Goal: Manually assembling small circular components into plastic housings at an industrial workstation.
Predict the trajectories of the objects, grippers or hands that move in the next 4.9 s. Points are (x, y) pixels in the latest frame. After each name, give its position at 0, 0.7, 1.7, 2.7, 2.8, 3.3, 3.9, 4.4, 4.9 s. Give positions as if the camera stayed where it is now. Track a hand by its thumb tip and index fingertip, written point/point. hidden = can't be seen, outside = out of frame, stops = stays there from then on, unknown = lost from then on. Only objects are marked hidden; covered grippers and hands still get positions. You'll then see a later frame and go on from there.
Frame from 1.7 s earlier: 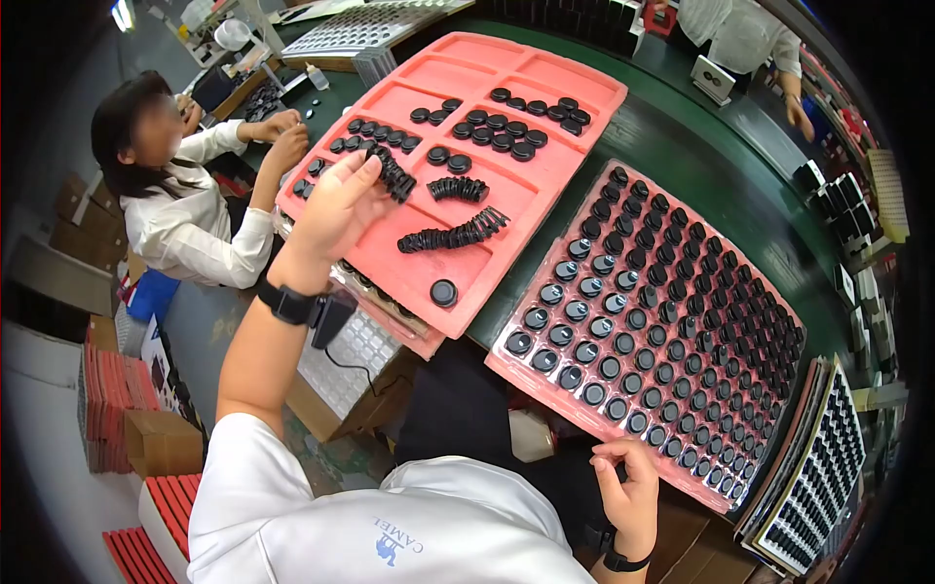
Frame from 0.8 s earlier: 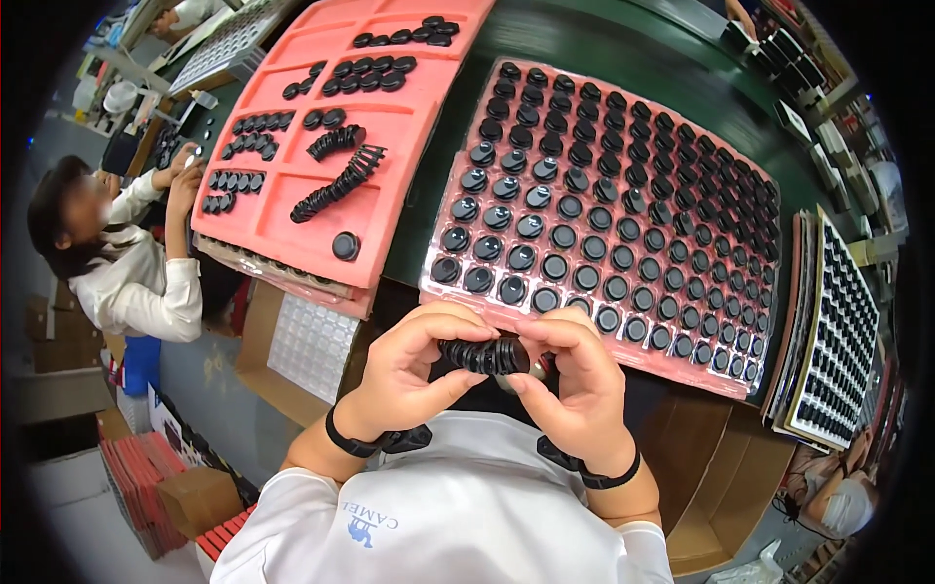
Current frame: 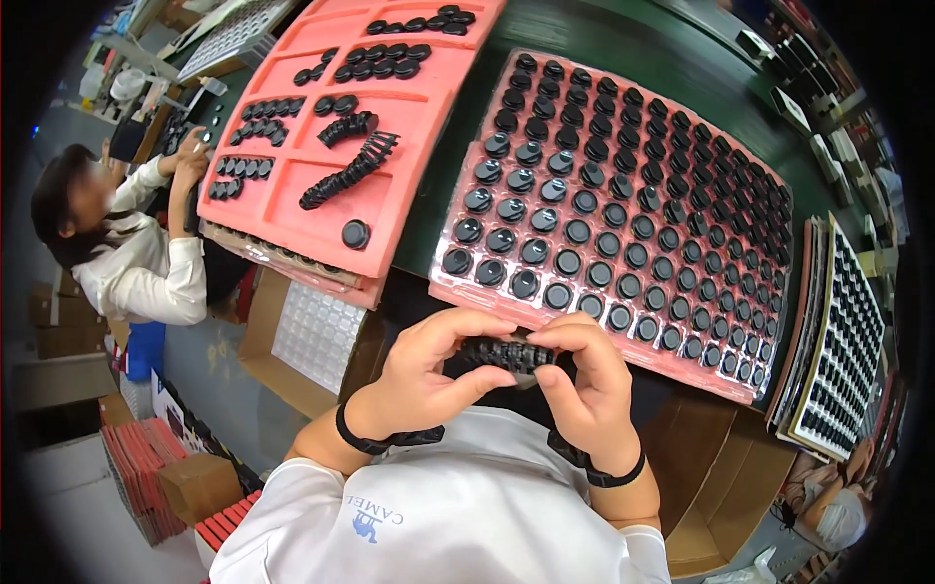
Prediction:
stack of black oval caps: (504, 355) (571, 345) (584, 365) (569, 391) (563, 384) (554, 407) (560, 399) (527, 399) (575, 388)
stack of black oval caps: (348, 127) (353, 127) (431, 276) (511, 381) (510, 382) (513, 404) (509, 401) (502, 398) (553, 394)
left hand: (511, 389)/(506, 339) (338, 156)/(330, 132) (427, 310)/(445, 282) (523, 404)/(534, 372) (521, 403)/(532, 369) (519, 424)/(527, 390) (519, 428)/(536, 397) (511, 448)/(543, 422) (564, 399)/(566, 417)
right hand: (526, 378)/(532, 342) (579, 355)/(567, 320) (573, 381)/(583, 348) (544, 405)/(556, 373) (542, 398)/(560, 362) (530, 425)/(536, 384) (553, 418)/(565, 374) (537, 421)/(547, 381) (586, 408)/(595, 378)

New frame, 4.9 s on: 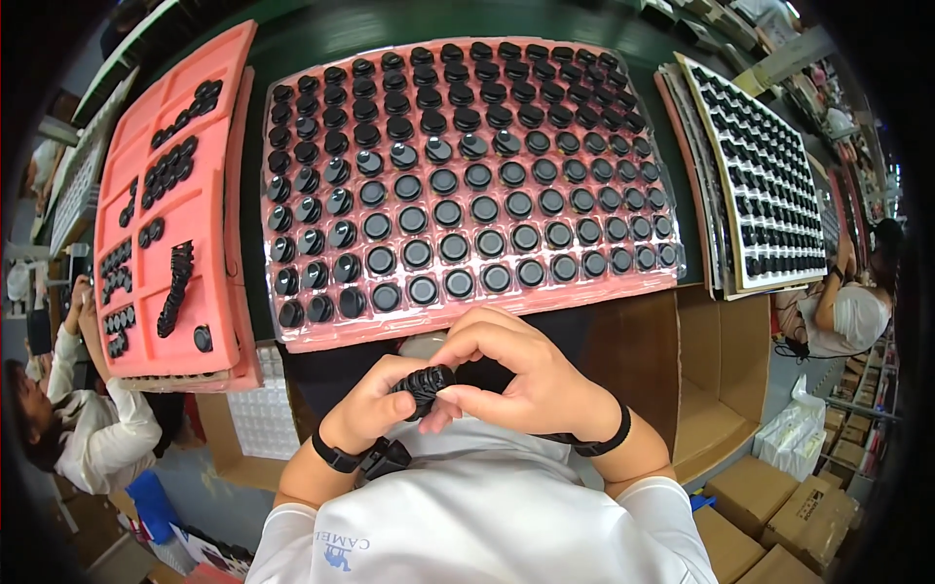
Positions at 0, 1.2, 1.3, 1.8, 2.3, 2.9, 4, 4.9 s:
stack of black oval caps: (430, 381) (385, 317) (390, 318) (386, 325) (369, 318) (392, 322) (374, 327) (384, 335)
stack of black oval caps: (416, 394) (386, 343) (390, 346) (384, 353) (368, 341) (389, 352) (370, 352) (380, 371)
round black housing: (538, 142) (453, 315) (440, 336) (412, 345) (384, 353) (388, 368) (342, 375) (517, 147)
left hand: (405, 403)/(451, 406) (438, 352)/(430, 308) (445, 363)/(435, 307) (434, 366)/(423, 317) (403, 356)/(423, 322) (434, 371)/(429, 325) (403, 352)/(407, 319) (342, 335)/(422, 356)
right hand: (453, 393)/(442, 362) (488, 317)/(477, 286) (472, 343)/(461, 310) (445, 344)/(440, 311) (484, 309)/(453, 289) (439, 340)/(429, 325) (432, 370)/(431, 320) (568, 139)/(566, 124)

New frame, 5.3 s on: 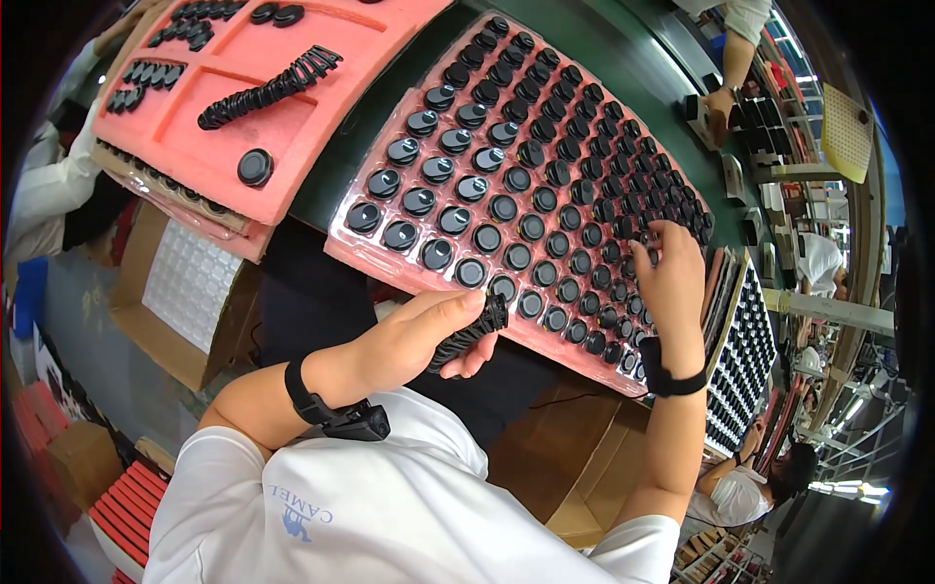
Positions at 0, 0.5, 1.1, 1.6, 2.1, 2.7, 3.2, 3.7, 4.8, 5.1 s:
stack of black oval caps: (485, 318) (476, 319) (465, 319) (473, 316) (457, 315) (474, 362) (475, 364) (471, 356) (482, 347) (491, 349)
stack of black oval caps: (457, 342) (451, 343) (442, 345) (456, 333) (441, 333) (451, 373) (451, 375) (448, 366) (465, 360) (471, 363)
round black housing: hidden hidden (662, 261) (507, 351) (501, 348) (514, 372) (516, 373) (518, 368) (652, 257) (656, 258)
right hand: (644, 244)/(652, 231) (562, 315)/(557, 280) (667, 269)/(674, 259) (514, 368)/(523, 342) (584, 361)/(551, 325) (544, 366)/(542, 330) (538, 365)/(542, 329) (518, 391)/(539, 336) (654, 261)/(661, 254) (636, 270)/(650, 250)

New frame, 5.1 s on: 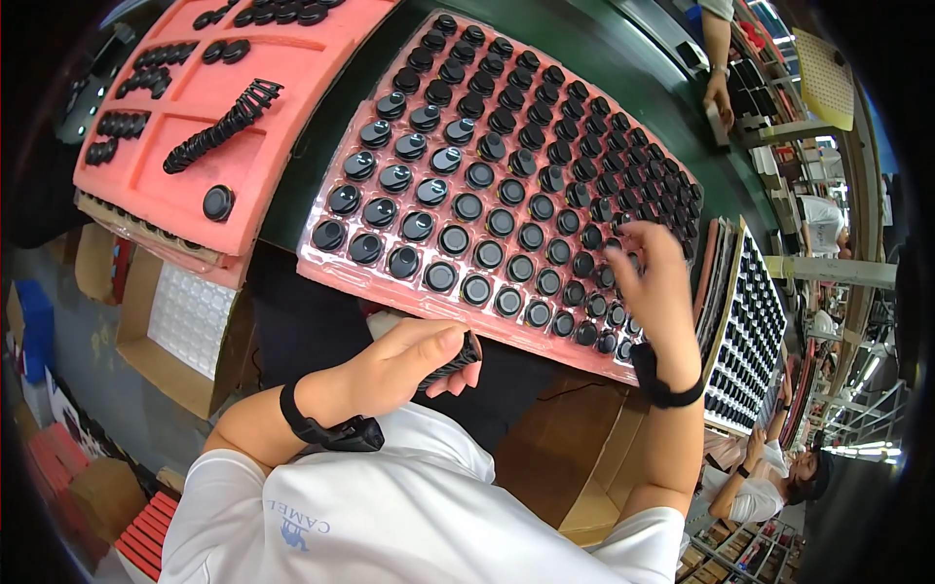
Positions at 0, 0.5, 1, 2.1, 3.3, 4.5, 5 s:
stack of black oval caps: (462, 352) (452, 366) (437, 353) (438, 344) (447, 378) (449, 368) (439, 348)
stack of black oval caps: (443, 368) (436, 377) (420, 369) (424, 356) (429, 384) (432, 376) (424, 358)
round black housing: (650, 248) (650, 248) (658, 249) (492, 357) (499, 378) (495, 372) (625, 270)
left hand: (458, 327)/(468, 382) (456, 341)/(462, 388) (435, 328)/(455, 375) (475, 384)/(485, 334) (476, 403)/(485, 349) (481, 401)/(485, 327) (469, 392)/(477, 339)
right hand: (620, 252)/(631, 230) (565, 312)/(565, 284) (662, 255)/(668, 244) (541, 350)/(515, 333) (533, 368)/(524, 338) (492, 392)/(510, 352) (631, 280)/(638, 263)

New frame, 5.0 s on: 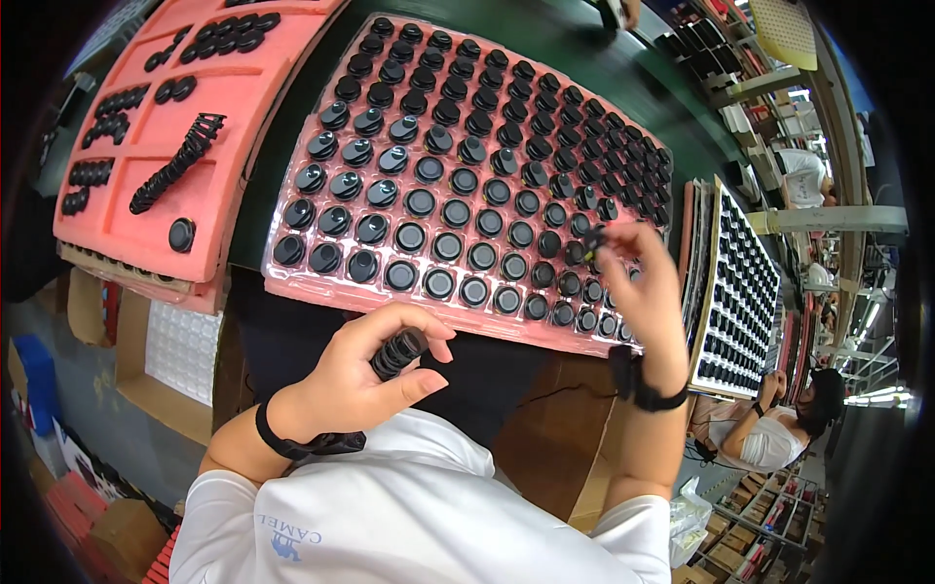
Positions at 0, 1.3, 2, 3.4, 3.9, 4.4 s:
stack of black oval caps: (405, 346) (405, 362) (409, 358) (409, 373) (405, 377) (403, 385)
stack of black oval caps: (392, 358) (393, 370) (398, 365) (401, 378) (396, 382) (394, 388)
round black housing: (595, 245) hidden (627, 219) stops
round black housing: hidden hidden (580, 279) (457, 362) (452, 364) (450, 371)
left hand: (440, 387)/(443, 333) (430, 376)/(446, 360) (435, 378)/(452, 354) (451, 381)/(454, 337) (444, 389)/(449, 343) (444, 390)/(451, 344)
right hand: (605, 255)/(609, 237) (611, 253)/(621, 228) (594, 290)/(600, 266) (474, 353)/(473, 324) (476, 359)/(478, 331) (492, 363)/(492, 325)

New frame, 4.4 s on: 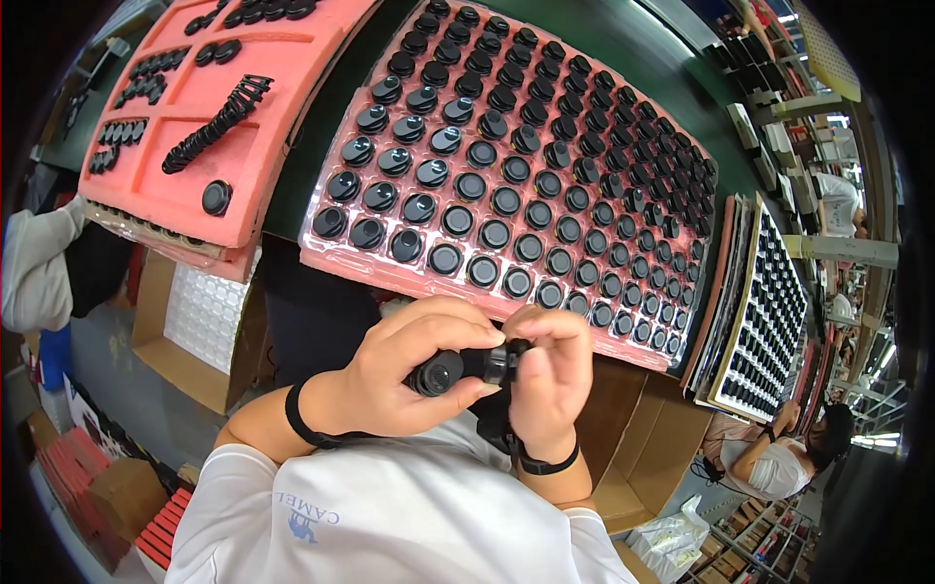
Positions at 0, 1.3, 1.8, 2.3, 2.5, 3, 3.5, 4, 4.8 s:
stack of black oval caps: (440, 372) (436, 343) (443, 347) (469, 356) hidden hidden hidden hidden hidden
stack of black oval caps: (430, 375) (426, 349) (432, 352) (457, 362) (443, 361) (434, 354) (444, 348) (424, 337) (425, 370)
round black housing: (497, 364) (674, 242) (686, 236) stops
round black housing: (698, 250) (698, 250) (698, 250) (698, 250) (698, 250) (697, 247) (537, 359) (483, 355) (486, 362)
left hand: (480, 381)/(495, 335) (469, 370)/(487, 333) (471, 374)/(488, 344) (491, 381)/(510, 360) (474, 380)/(495, 364) (466, 372)/(486, 358) (481, 374)/(497, 344) (476, 369)/(485, 326) (477, 385)/(485, 331)
right hand: (534, 358)/(537, 320) (677, 258)/(684, 241) (686, 242)/(693, 230) (490, 369)/(480, 339) (554, 321)/(553, 288) (701, 249)/(706, 242) (538, 369)/(537, 344) (528, 371)/(519, 333) (518, 353)/(524, 315)

